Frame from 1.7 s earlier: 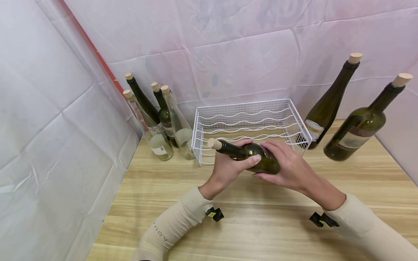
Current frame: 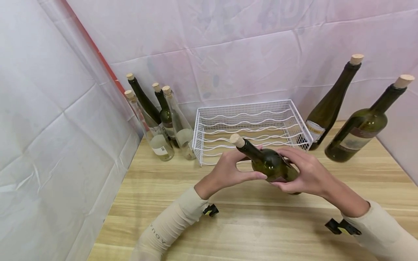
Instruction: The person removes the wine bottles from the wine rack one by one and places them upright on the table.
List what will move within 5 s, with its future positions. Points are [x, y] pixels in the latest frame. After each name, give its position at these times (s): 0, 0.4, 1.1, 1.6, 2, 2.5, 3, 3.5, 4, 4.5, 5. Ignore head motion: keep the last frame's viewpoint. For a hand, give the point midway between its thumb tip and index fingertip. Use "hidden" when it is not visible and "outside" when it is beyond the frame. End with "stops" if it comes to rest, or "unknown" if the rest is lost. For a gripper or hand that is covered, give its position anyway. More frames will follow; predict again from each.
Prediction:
dark green corked wine bottle: [272, 163] [282, 161] [297, 152] [311, 146] [319, 143] [329, 138] [335, 134] [341, 134] [342, 135] stops
left hand: [272, 165] [266, 161] [251, 149] [250, 147] [249, 146] [248, 145] stops
right hand: [283, 169] [293, 165] [311, 161] [324, 158] [333, 156] [340, 149] [345, 144] [352, 143] stops

